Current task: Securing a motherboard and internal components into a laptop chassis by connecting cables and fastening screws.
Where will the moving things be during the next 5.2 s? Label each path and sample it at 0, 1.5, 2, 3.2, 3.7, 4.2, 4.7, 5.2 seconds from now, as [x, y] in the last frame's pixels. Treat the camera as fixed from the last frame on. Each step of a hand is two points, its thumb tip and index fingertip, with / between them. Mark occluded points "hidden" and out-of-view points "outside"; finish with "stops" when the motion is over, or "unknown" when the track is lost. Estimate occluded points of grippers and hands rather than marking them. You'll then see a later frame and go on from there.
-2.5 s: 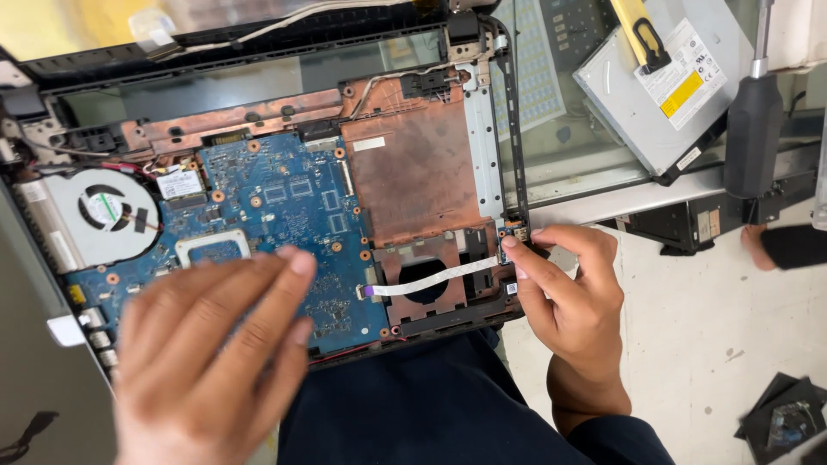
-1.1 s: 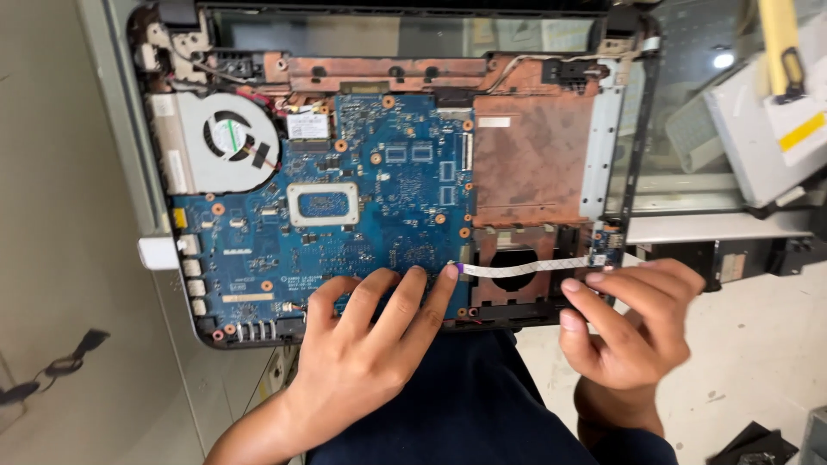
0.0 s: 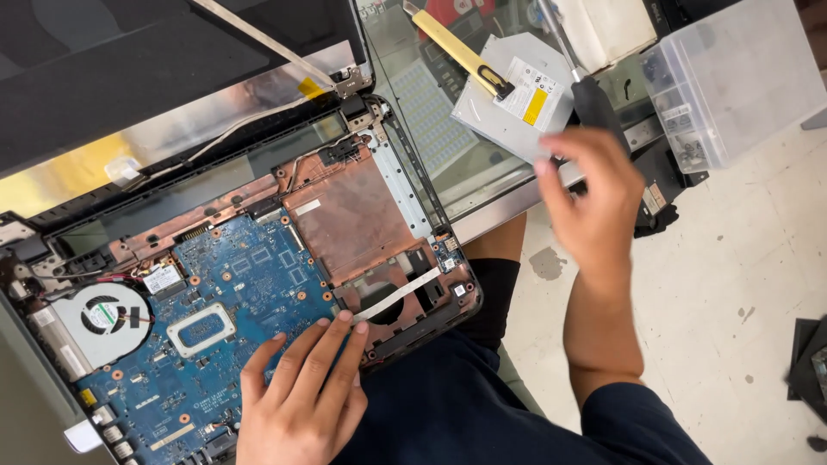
open disassembled laptop: [246, 278] [246, 278] [246, 278] [246, 278] [246, 278] [246, 278] [279, 297] [268, 304]
silver optical drive with yellow label: [519, 98] [543, 85] [510, 136] [478, 146] [443, 165] [439, 171] [423, 187] [417, 187]
left hand: [354, 367]/[364, 326] [334, 364]/[340, 323] [390, 379]/[351, 303] [382, 386]/[356, 311] [379, 379]/[354, 306] [222, 402]/[103, 378] [145, 379]/[59, 351] [135, 391]/[44, 366]
right hand: [535, 161]/[535, 146] [534, 146]/[556, 48] [530, 210]/[496, 106] [498, 210]/[455, 125] [472, 228]/[421, 137] [464, 172]/[480, 123] [455, 182]/[476, 141] [476, 147]/[477, 129]

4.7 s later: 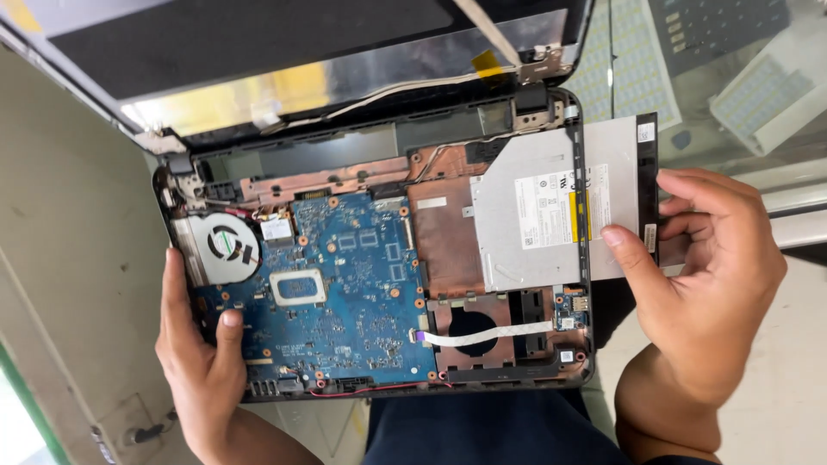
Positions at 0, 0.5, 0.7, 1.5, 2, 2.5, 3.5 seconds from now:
open disassembled laptop: [362, 265] [353, 259] [348, 265] [363, 263] [370, 264] [361, 246] [361, 246]
silver optical drive with yellow label: [562, 209] [551, 211] [547, 207] [504, 217] [516, 220] [489, 205] [489, 205]
left hand: [227, 310]/[170, 257] [220, 309]/[162, 257] [216, 302]/[155, 252] [207, 306]/[162, 256] [218, 303]/[171, 255] [304, 290]/[310, 216] [369, 256]/[380, 199]
right hand: [609, 222]/[670, 182] [665, 190]/[681, 167] [658, 191]/[672, 168] [575, 218]/[594, 190] [576, 212]/[605, 198] [460, 227]/[421, 200] [537, 127]/[514, 121]

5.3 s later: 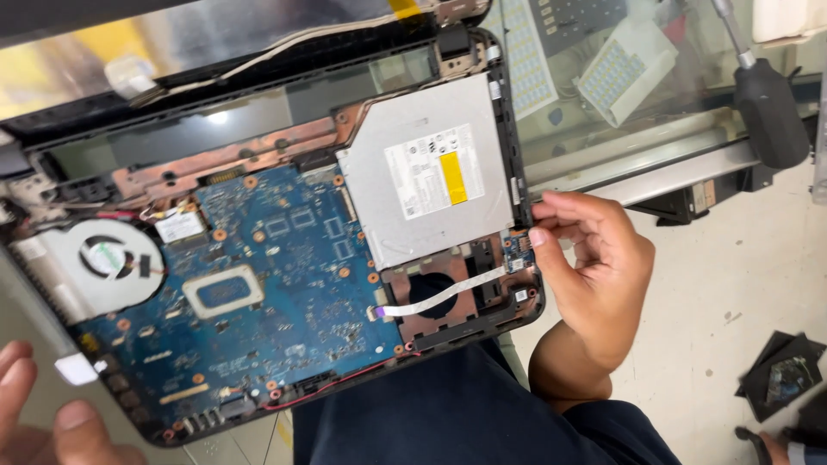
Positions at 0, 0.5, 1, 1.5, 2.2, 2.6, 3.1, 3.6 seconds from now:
open disassembled laptop: [284, 252] [249, 298] [375, 199] [378, 197] [343, 229] [336, 228] [333, 236] [327, 235]
right hand: [531, 231]/[549, 199] [565, 228]/[573, 196] [584, 237]/[588, 213] [498, 322]/[512, 291] [307, 400]/[303, 382] [307, 398]/[305, 382] [313, 404]/[308, 384] [316, 396]/[310, 373]

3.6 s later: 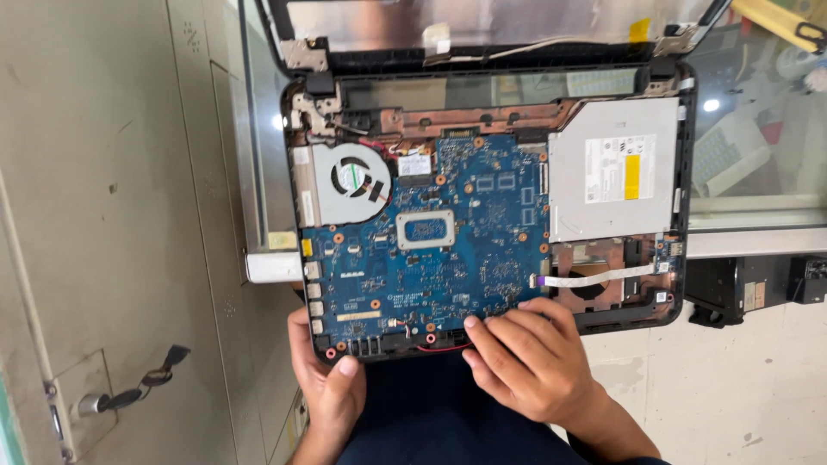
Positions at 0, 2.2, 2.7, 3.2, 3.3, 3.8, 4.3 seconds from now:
open disassembled laptop: [488, 213] [472, 209] stops
clear plastic screw organizer box: hidden hidden hidden outside outside [649, 298] [616, 284]
left hand: [352, 354]/[327, 316] [183, 344]/[164, 317] [177, 294]/[173, 266] [333, 387]/[330, 303] [507, 411]/[502, 329] [554, 350]/[546, 258] [554, 326]/[519, 291]

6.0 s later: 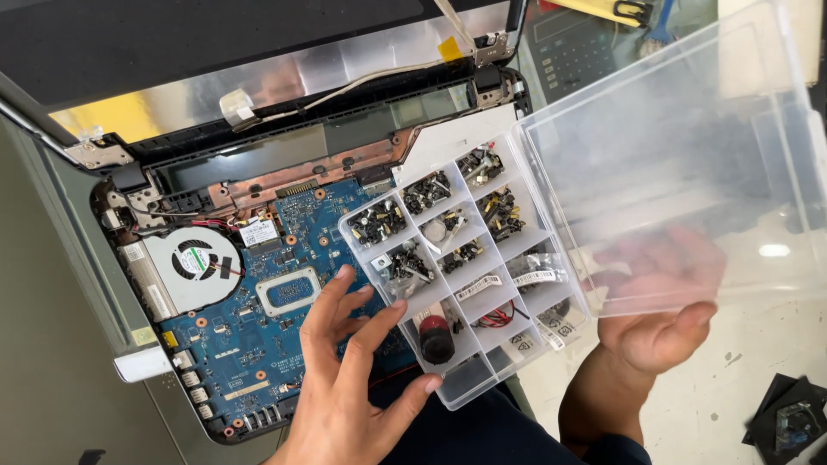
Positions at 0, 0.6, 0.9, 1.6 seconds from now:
clear plastic screw organizer box: [468, 265] [456, 252] stops
left hand: [436, 378]/[400, 306] [387, 332]/[380, 243] [384, 253]/[397, 221] [414, 294]/[402, 231]
right hand: [712, 307]/[685, 238] [662, 273]/[639, 208] [813, 296]/[810, 235] [729, 295]/[678, 261]

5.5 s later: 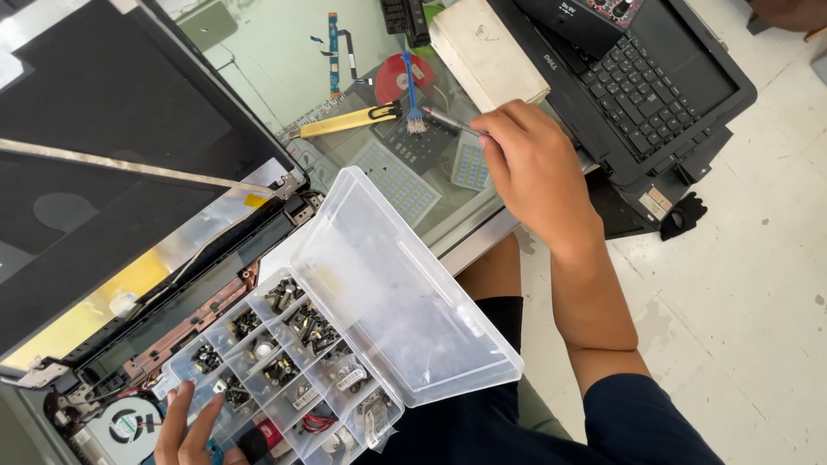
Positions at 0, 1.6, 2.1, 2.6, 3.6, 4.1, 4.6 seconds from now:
clear plastic screw organizer box: [284, 375] [226, 378] [290, 372] [428, 249] [467, 226] stops
black-handled screwdriver: [504, 142] [806, 292] [723, 290] [774, 285] [506, 175] [534, 185] hidden
left hand: [230, 429]/[225, 397] [166, 458]/[143, 406] [229, 403]/[218, 397] [352, 267]/[344, 267] [230, 419]/[223, 369] outside/[242, 412] [377, 254]/[354, 194]
right hand: [491, 133]/[475, 130] outside [824, 368]/[775, 328] outside/[810, 315] [513, 185]/[582, 131] [548, 189]/[612, 150] unknown

